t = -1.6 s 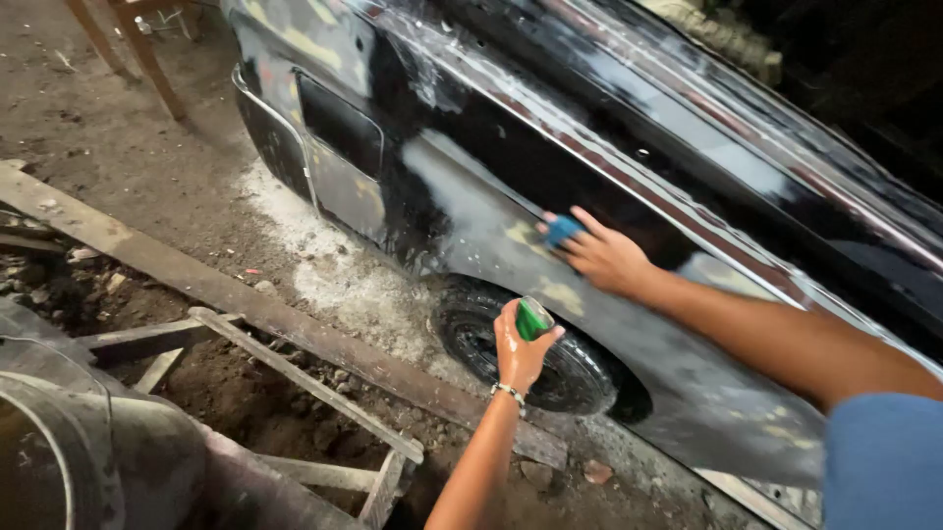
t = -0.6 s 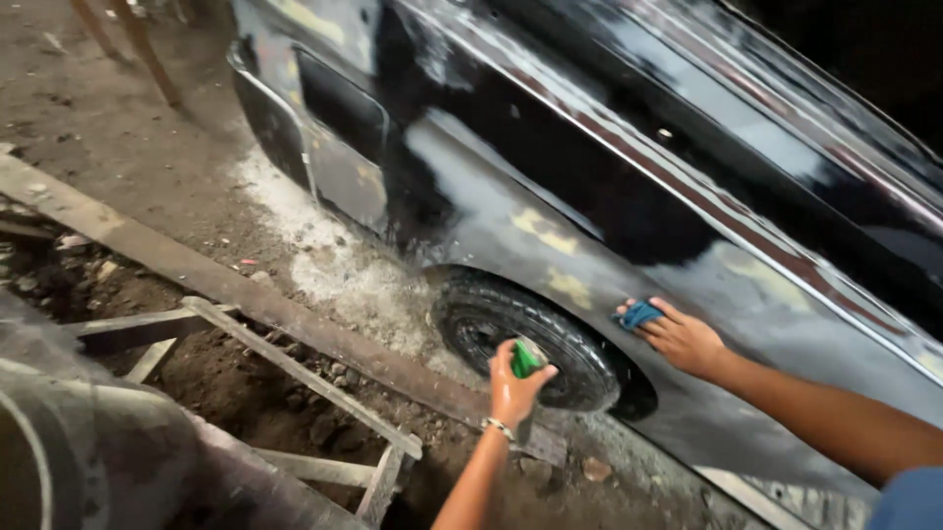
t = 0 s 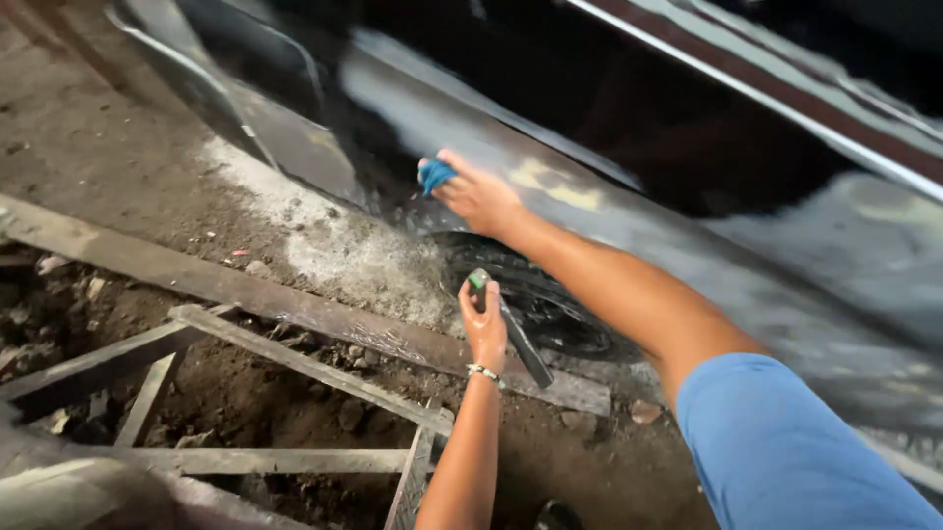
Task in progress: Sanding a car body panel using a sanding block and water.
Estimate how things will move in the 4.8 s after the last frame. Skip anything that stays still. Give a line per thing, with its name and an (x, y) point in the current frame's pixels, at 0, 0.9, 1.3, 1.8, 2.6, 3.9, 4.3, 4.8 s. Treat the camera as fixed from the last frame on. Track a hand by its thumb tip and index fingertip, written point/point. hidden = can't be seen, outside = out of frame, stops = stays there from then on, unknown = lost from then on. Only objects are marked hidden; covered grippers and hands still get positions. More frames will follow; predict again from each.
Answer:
green sanding block with sandpaper: (516, 333) (626, 396) (572, 353) (556, 313) (501, 236) (498, 248) (524, 248) (518, 244)
blue cloth: (435, 175) (662, 375) (610, 383) (637, 209) (604, 178) (615, 184) (607, 176) (607, 179)
left hand: (492, 285)/(475, 279) (589, 325)/(575, 314) (563, 307)/(558, 313) (529, 237)/(495, 244) (492, 203)/(447, 206) (469, 216)/(448, 230) (500, 216)/(462, 220) (506, 222)/(471, 213)
right hand: (462, 211)/(432, 182) (661, 388)/(644, 344) (578, 380)/(599, 364) (611, 230)/(607, 202) (629, 181)/(596, 170) (634, 186)/(623, 175) (632, 180)/(621, 170) (631, 182)/(615, 174)

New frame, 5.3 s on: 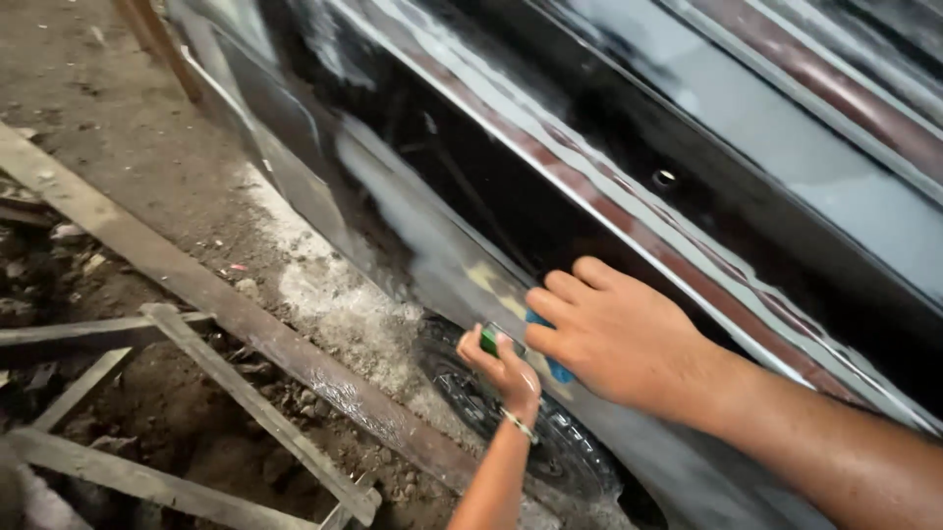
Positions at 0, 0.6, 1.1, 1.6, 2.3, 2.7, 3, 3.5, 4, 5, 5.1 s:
green sanding block with sandpaper: (516, 365) (481, 329) (500, 348) (463, 323) (472, 343) (490, 361) (479, 357) (514, 376) (494, 360) (512, 347) (481, 337)
left hand: (501, 337)/(481, 326) (452, 292)/(443, 293) (482, 310)/(465, 305) (436, 284)/(431, 288) (425, 290)/(427, 296) (443, 312)/(449, 317) (434, 307)/(443, 318) (468, 324)/(468, 328) (457, 314)/(451, 318) (489, 310)/(478, 309) (457, 291)/(450, 293)

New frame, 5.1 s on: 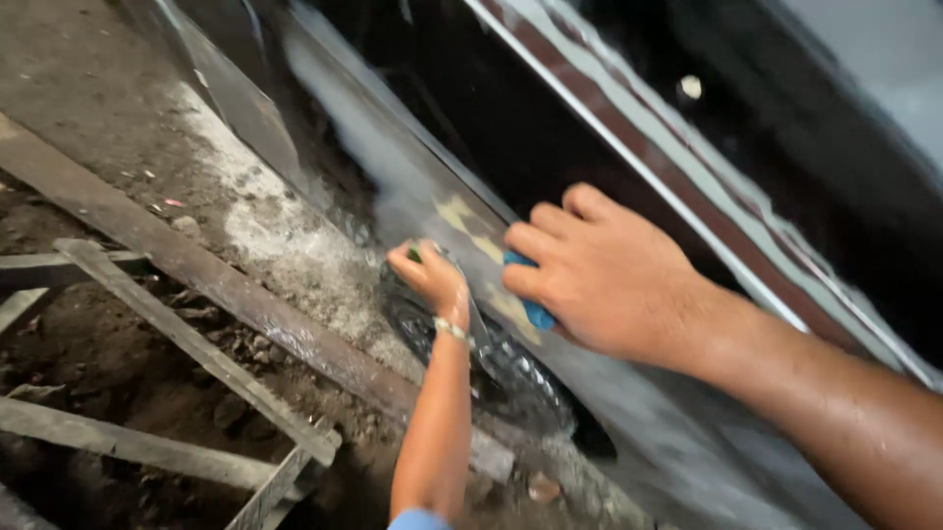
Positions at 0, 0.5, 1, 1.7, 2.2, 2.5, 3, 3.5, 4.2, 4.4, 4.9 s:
green sanding block with sandpaper: (455, 291) (490, 302) (449, 283) (443, 286) (477, 318) (454, 304) (477, 315) (454, 300) (461, 306) (403, 257) (437, 278)
left hand: (430, 243)/(422, 244) (461, 259)/(445, 257) (425, 236)/(413, 235) (401, 234)/(398, 237) (431, 272)/(432, 275) (416, 261)/(422, 267) (430, 260)/(425, 263) (394, 241)/(401, 248) (446, 277)/(403, 262) (375, 227)/(353, 226) (407, 242)/(384, 236)
right hand: (551, 313)/(532, 285) (551, 302)/(531, 279) (550, 311)/(523, 277) (549, 314)/(520, 275) (545, 320)/(517, 283) (549, 320)/(521, 286) (547, 332)/(516, 290) (546, 331)/(511, 289) (540, 325)/(509, 286) (536, 325)/(503, 286) (542, 325)/(503, 280)

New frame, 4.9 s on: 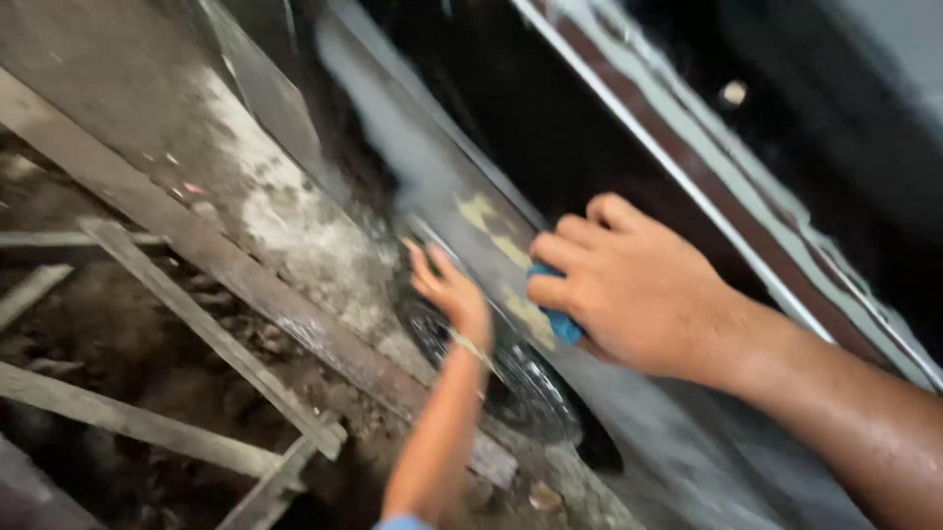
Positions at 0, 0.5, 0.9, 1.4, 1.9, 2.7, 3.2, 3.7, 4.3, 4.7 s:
green sanding block with sandpaper: (466, 289) (462, 290) (452, 281) (464, 284) (501, 290) (480, 267) (444, 268) (452, 275) (470, 297) (477, 302)
blue cloth: (556, 303) (559, 308) (563, 305) (555, 290) (558, 284) (552, 291) (556, 294) (554, 282) (543, 286) (546, 284)
left hand: (440, 252)/(417, 245) (434, 253)/(415, 251) (416, 252)/(411, 252) (432, 255)/(422, 256) (476, 261)/(448, 255) (487, 240)/(450, 234) (425, 228)/(401, 227) (424, 243)/(407, 242) (447, 272)/(435, 266) (453, 286)/(446, 282)
right hand: (583, 341)/(549, 296) (582, 341)/(559, 303) (583, 338)/(557, 298) (583, 332)/(553, 292) (578, 316)/(554, 286) (576, 319)/(551, 291) (576, 325)/(551, 289) (576, 317)/(553, 281) (567, 320)/(540, 283) (566, 320)/(548, 288)

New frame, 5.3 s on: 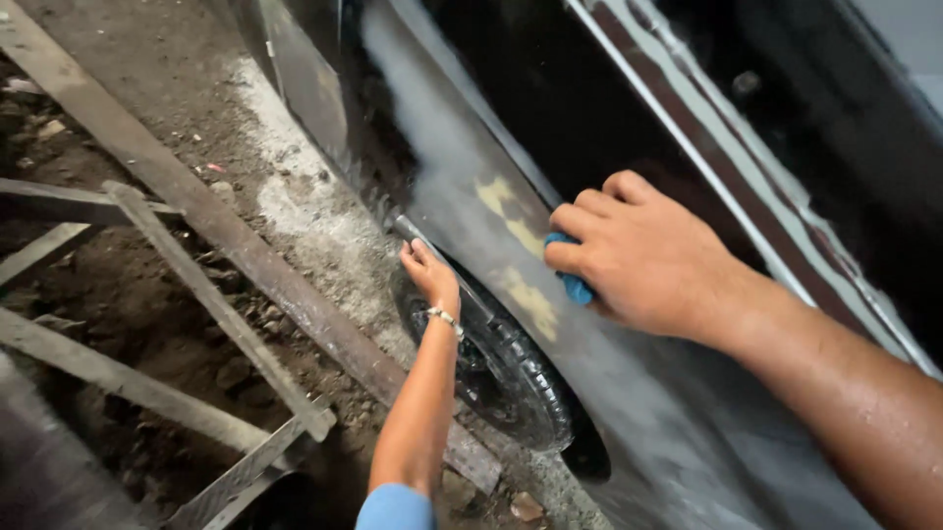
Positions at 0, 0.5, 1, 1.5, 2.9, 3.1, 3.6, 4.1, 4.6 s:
green sanding block with sandpaper: (446, 274) (434, 454) (439, 423) (431, 481) (385, 398) (310, 418) outside outside outside
blue cloth: (569, 269) (575, 264) hidden hidden outside outside outside outside outside
left hand: (413, 246)/(409, 244) (393, 414)/(416, 414) (409, 372)/(427, 372) (414, 422)/(432, 444) (391, 328)/(411, 338) (322, 353)/(326, 370) outside/(526, 498) outside outside
right hand: (584, 299)/(561, 268) (565, 327)/(535, 268) (459, 223)/(425, 172) (556, 426)/(544, 417) outside/(652, 498) outside outside outside outside

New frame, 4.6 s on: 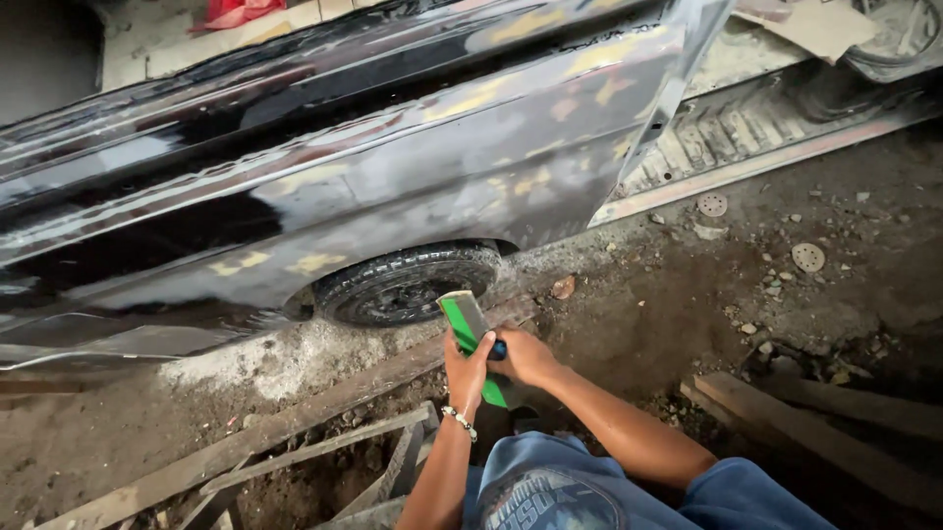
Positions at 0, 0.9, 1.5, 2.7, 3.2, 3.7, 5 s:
green sanding block with sandpaper: (477, 347) (454, 357) (472, 334) (511, 338) (487, 338) (448, 377) outside
blue cloth: (498, 349) (493, 351) (494, 337) (527, 340) (504, 339) (462, 365) outside
left hand: (491, 336)/(459, 322) (461, 347)/(440, 348) (483, 358)/(455, 345) outside unknown
right hand: (484, 365)/(491, 339) (480, 366)/(476, 331) (470, 366)/(481, 324) (509, 340)/(512, 323) (486, 346)/(492, 331) (449, 390)/(451, 362) outside

